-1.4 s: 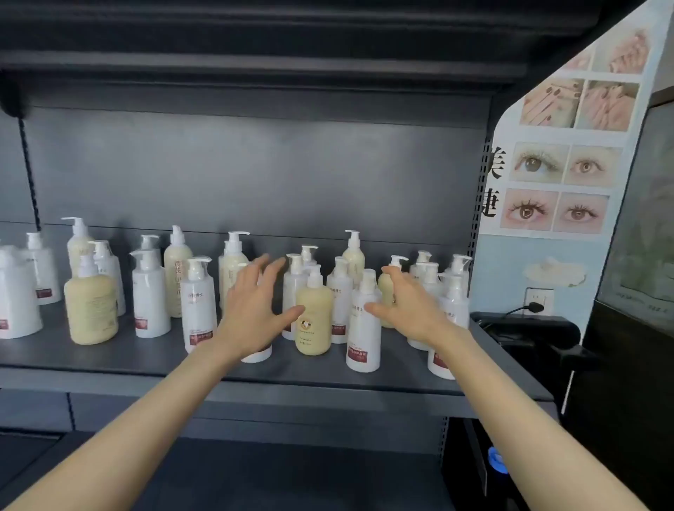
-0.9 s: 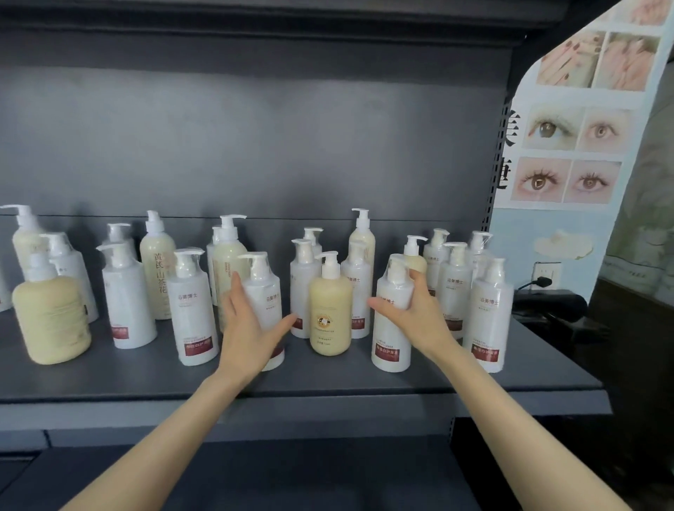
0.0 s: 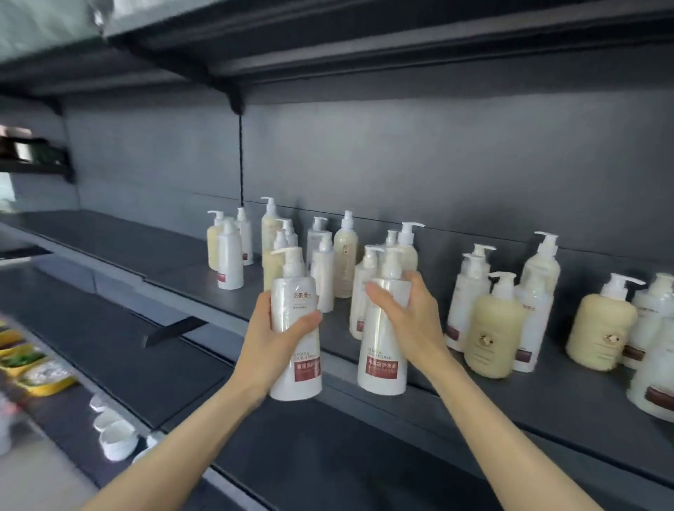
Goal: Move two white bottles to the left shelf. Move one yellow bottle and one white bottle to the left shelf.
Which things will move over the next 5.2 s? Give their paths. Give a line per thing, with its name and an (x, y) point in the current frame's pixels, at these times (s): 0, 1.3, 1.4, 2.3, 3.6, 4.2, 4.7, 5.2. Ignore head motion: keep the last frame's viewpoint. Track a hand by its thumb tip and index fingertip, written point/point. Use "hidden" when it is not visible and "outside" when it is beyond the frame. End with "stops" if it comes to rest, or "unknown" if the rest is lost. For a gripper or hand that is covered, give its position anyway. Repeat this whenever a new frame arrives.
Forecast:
white pump bottle with red label: (295, 332) (13, 213) (16, 207) (94, 201) (122, 204) (126, 200) stops
white pump bottle with red label: (385, 329) (79, 208) (82, 205) (126, 203) (143, 210) stops
left hand: (319, 312)/(300, 292) (29, 201)/(17, 196) (31, 198)/(19, 191) (100, 202)/(103, 196) (124, 206)/(129, 199) (111, 207)/(109, 207) (104, 190)/(120, 182) (106, 212)/(127, 199)
right hand: (368, 284)/(382, 277) (56, 183)/(76, 186) (59, 182)/(80, 185) (112, 189)/(129, 187) (130, 199)/(145, 194) (125, 201)/(142, 195) (121, 194)/(137, 187) (113, 217)/(134, 208)

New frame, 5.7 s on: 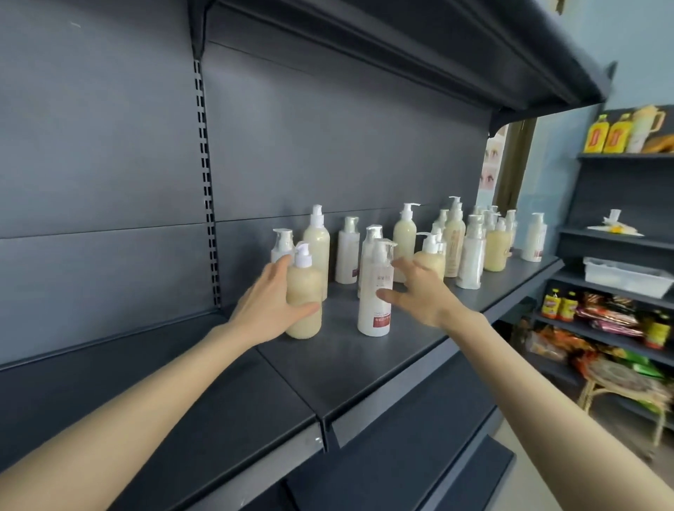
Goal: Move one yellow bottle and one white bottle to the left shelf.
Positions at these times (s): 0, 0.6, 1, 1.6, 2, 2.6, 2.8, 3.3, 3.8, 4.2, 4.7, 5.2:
squat yellow pump bottle: (303, 297) (304, 295) (299, 309) (4, 416) outside outside outside outside hidden hidden hidden hidden
white pump bottle with red label: (376, 293) (374, 291) (362, 289) (190, 319) outside outside outside outside outside stops
left hand: (322, 301)/(296, 250) (334, 286)/(291, 263) (332, 292)/(293, 274) (90, 355)/outside unknown
right hand: (377, 290)/(390, 261) (365, 275)/(373, 266) (352, 267)/(355, 262) (151, 285)/(173, 284) outside outside outside outside unknown

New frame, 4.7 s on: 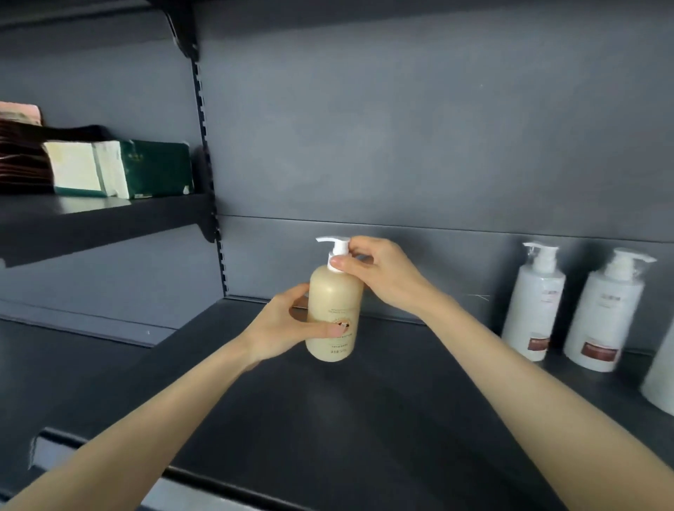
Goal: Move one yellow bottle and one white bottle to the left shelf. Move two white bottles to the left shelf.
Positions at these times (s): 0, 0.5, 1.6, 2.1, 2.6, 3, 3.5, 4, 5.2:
squat yellow pump bottle: (334, 309) (284, 285) stops
left hand: (344, 330)/(335, 292) (285, 300)/(280, 274) (311, 300)/(312, 289) (645, 340)/(648, 281) unknown
right hand: (331, 256)/(332, 261) (277, 248)/(286, 253) (357, 279)/(368, 272) outside unknown

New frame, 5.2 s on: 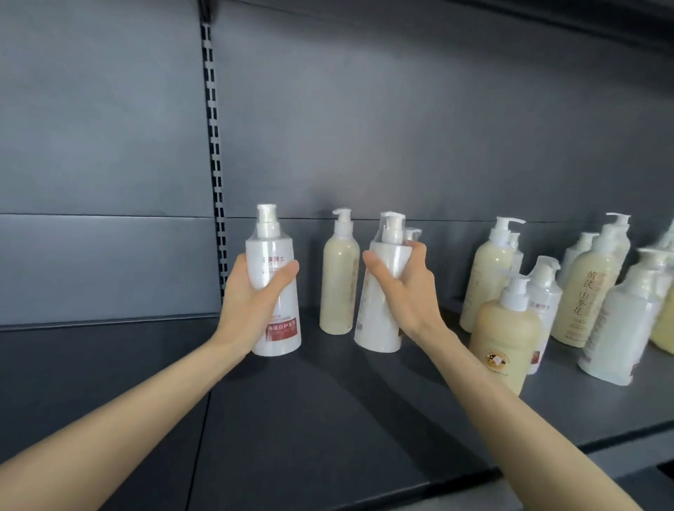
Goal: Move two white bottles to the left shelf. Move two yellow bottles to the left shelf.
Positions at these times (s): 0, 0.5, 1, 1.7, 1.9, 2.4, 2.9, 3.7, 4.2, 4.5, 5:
white pump bottle with red label: (273, 288) (56, 437) outside outside outside outside outside outside stops
white pump bottle with red label: (383, 290) (246, 352) outside outside outside outside outside stops
left hand: (294, 262)/(281, 256) (98, 372)/(76, 377) unknown
right hand: (364, 254)/(392, 245) (201, 306)/(244, 285) outside outside outside outside outside outside outside/(337, 415) (466, 434)/(498, 366) (478, 328)/(537, 279)

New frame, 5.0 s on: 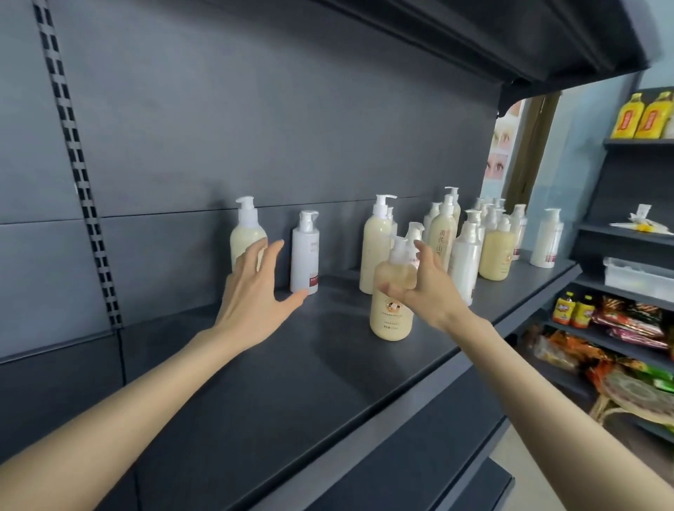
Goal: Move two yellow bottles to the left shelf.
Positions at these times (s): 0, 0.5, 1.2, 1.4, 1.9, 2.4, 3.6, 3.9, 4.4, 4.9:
tall pale yellow pump bottle: (247, 253) (251, 266) (230, 272) (160, 294) hidden hidden hidden hidden hidden hidden
squat yellow pump bottle: (393, 297) (375, 284) (328, 268) (278, 274) outside hidden hidden hidden hidden hidden
left hand: (306, 285)/(280, 235) (283, 270)/(221, 237) (252, 254)/(219, 244) (191, 264)/(151, 258) unknown
right hand: (379, 283)/(412, 238) (353, 263)/(374, 243) (308, 242)/(322, 227) (250, 243)/(269, 226) unknown

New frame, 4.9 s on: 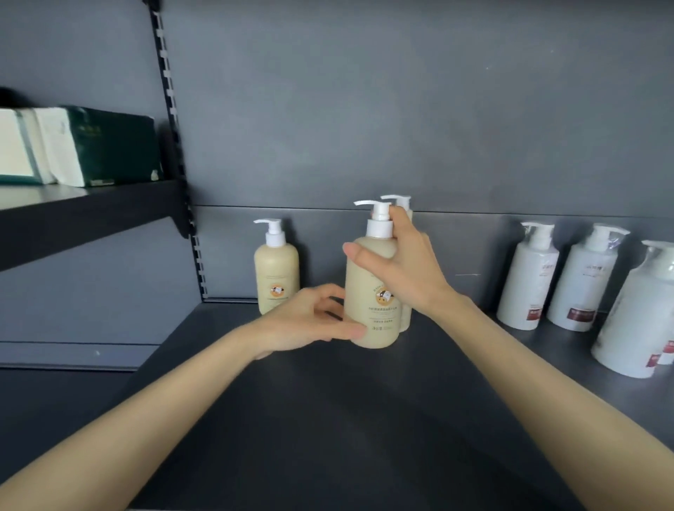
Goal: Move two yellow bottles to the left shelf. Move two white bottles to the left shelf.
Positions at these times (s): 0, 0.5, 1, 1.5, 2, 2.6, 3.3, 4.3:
squat yellow pump bottle: (374, 288) (274, 308) (274, 302) (276, 300) (279, 300) (279, 300) hidden hidden
left hand: (365, 331)/(361, 304) (271, 346)/(281, 314) (272, 339)/(279, 304) (270, 340)/(280, 304) (270, 315)/(256, 317) outside unknown
right hand: (342, 245)/(370, 231) (249, 270)/(261, 251) (250, 274)/(268, 241) (255, 272)/(270, 256) (297, 271)/(310, 254) outside unknown

